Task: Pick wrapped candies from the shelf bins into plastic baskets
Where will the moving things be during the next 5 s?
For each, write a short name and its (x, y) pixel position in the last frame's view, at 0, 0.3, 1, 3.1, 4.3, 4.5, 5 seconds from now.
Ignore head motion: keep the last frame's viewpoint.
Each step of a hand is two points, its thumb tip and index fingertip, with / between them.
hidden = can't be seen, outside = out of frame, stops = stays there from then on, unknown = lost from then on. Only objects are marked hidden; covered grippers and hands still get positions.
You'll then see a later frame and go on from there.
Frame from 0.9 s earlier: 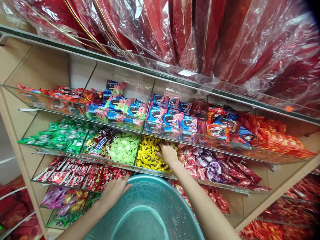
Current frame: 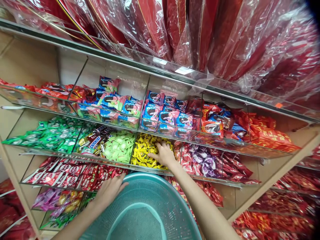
teal plastic basket: (138, 220) (138, 220) (139, 218) (135, 231) (142, 207) (141, 207) (141, 213)
handful of yellow wrapped candies: hidden hidden (161, 144) outside hidden hidden hidden
right hand: (151, 153)/(156, 144) (152, 156)/(155, 145) (157, 146)/(157, 140) outside (165, 149)/(161, 146) (166, 148)/(163, 145) (157, 153)/(158, 148)

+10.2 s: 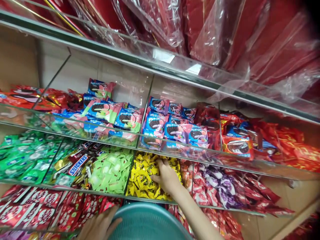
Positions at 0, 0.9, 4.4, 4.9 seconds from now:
right hand: (154, 175)/(157, 163) (162, 166)/(160, 166) unknown

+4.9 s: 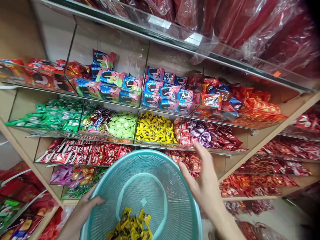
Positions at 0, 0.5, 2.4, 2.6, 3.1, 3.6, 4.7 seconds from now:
teal plastic basket: (142, 205) hidden (143, 199) (143, 198) (146, 197) (144, 198) (145, 194)
right hand: (185, 163)/(197, 142) (165, 127)/(165, 128) unknown

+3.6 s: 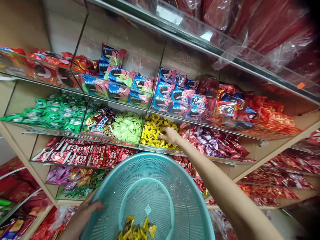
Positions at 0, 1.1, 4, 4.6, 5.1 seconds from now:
teal plastic basket: (147, 208) (149, 204) (148, 199) (148, 209) (153, 239)
handful of yellow wrapped candies: hidden hidden (165, 131) (174, 129) (147, 210)
right hand: (158, 137)/(161, 135) (169, 124)/(174, 125) (160, 133)/(163, 128) (169, 130)/(169, 126) (148, 216)/(145, 204)

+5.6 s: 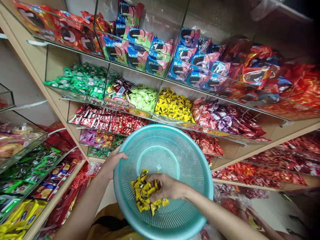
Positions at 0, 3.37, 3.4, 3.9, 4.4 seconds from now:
teal plastic basket: (162, 181) (158, 161) (158, 162) (161, 171) (160, 168)
yellow wrapped candy: hidden (185, 99) (181, 99) (159, 172) (163, 182)
left hand: (128, 157)/(131, 146) (126, 156)/(124, 144) (126, 156)/(124, 144) (131, 154)/(133, 145) (131, 156)/(130, 145)
right hand: (152, 205)/(146, 184) (181, 100)/(180, 98) (181, 99)/(180, 98) (159, 177)/(156, 173) (155, 191)/(151, 182)

